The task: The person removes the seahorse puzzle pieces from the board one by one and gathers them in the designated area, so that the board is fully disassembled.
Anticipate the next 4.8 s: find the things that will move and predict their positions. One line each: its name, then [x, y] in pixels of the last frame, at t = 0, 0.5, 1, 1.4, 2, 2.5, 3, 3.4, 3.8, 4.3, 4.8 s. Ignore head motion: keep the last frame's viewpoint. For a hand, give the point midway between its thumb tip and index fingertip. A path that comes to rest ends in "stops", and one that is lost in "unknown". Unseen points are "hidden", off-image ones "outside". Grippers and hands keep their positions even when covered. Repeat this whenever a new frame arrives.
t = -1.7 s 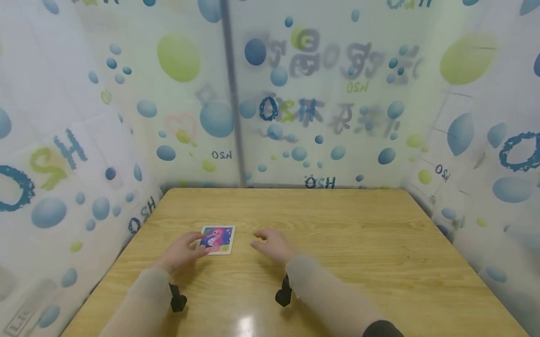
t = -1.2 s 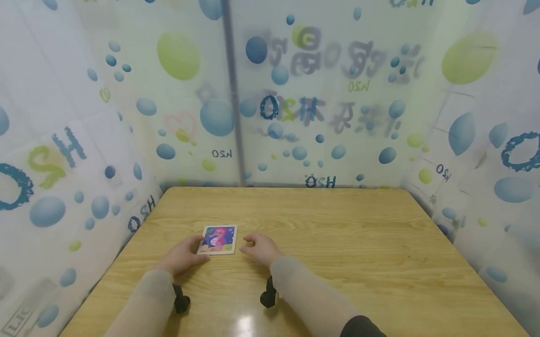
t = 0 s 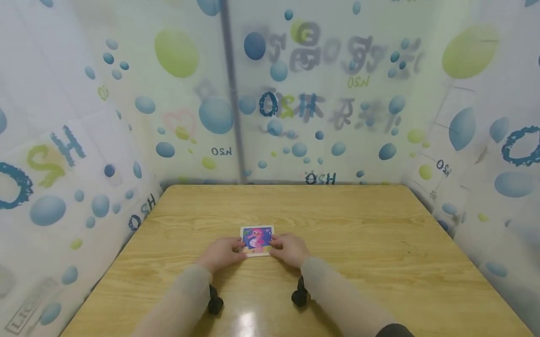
white-framed seahorse puzzle board: [256, 241] [275, 244] [285, 248] stops
blue and green puzzle piece: [247, 233] [265, 236] [274, 238] stops
pink seahorse-head puzzle piece: [257, 233] [274, 236] [285, 239] stops
dark blue puzzle piece with star: [267, 232] [285, 235] [295, 238] [298, 240] [298, 239] [298, 239] [298, 239] [298, 239] [298, 239] [298, 239] hidden
left hand: [242, 251] [260, 256] [271, 261] [274, 262] [284, 270] unknown
right hand: [264, 248] [284, 252] [294, 256] [298, 258] unknown

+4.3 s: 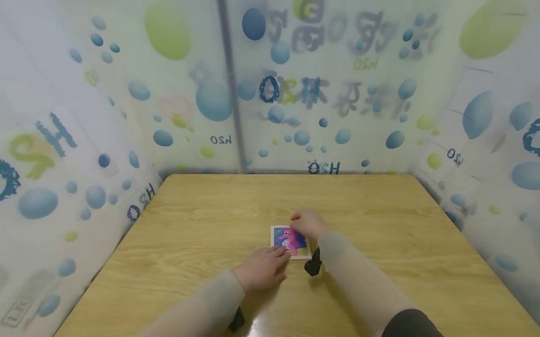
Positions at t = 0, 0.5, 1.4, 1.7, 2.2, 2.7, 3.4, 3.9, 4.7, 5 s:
right hand: [285, 224] [290, 228] [272, 233] stops

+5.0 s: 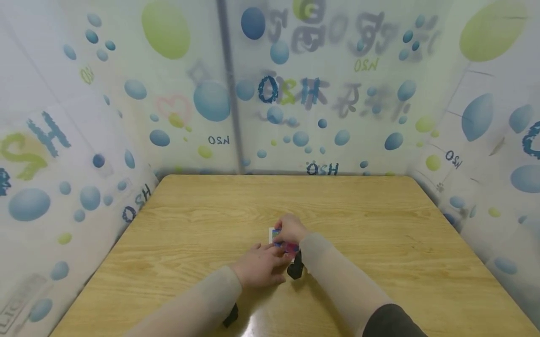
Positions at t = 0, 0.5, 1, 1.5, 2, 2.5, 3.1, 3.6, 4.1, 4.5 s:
blue and green puzzle piece: [276, 234] [276, 234] [276, 234] [276, 234] [276, 234] [276, 233] [275, 232] [275, 233] [276, 230] [286, 223]
right hand: [269, 236] [270, 234] [270, 234] [270, 234] [270, 234] [270, 233] [269, 233] [270, 231] [272, 229] [283, 221]

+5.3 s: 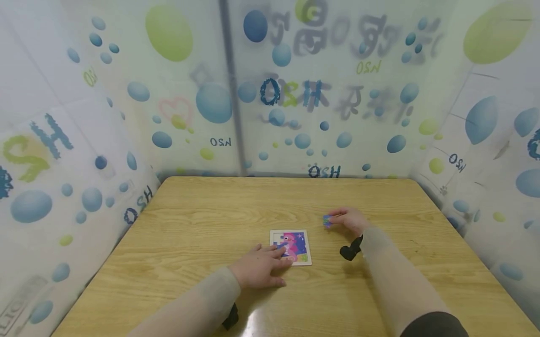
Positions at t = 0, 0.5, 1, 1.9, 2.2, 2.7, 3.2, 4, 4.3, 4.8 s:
right hand: [323, 218] [328, 222] [327, 221] [298, 225] [281, 235] stops

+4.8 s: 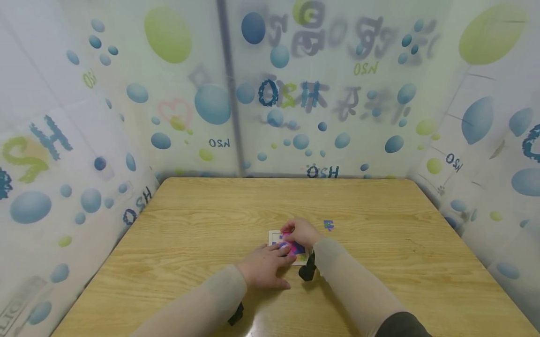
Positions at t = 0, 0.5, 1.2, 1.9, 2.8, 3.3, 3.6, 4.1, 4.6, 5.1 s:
pink seahorse-head puzzle piece: [286, 236] [286, 237] [287, 237] [287, 236] [299, 231] [329, 225] [337, 224] [344, 226] stops
right hand: [278, 236] [280, 236] [281, 235] [281, 235] [296, 228] [324, 222] [334, 221] [340, 224] stops

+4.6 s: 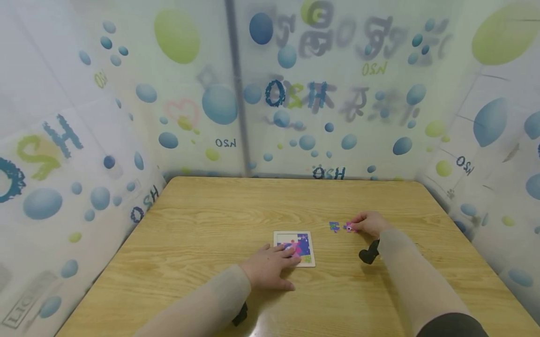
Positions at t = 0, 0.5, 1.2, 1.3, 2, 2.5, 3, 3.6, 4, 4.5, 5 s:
right hand: [347, 227] [346, 224] [311, 221] [306, 224] [295, 235] [294, 240] [294, 242] [294, 240] [295, 237] stops

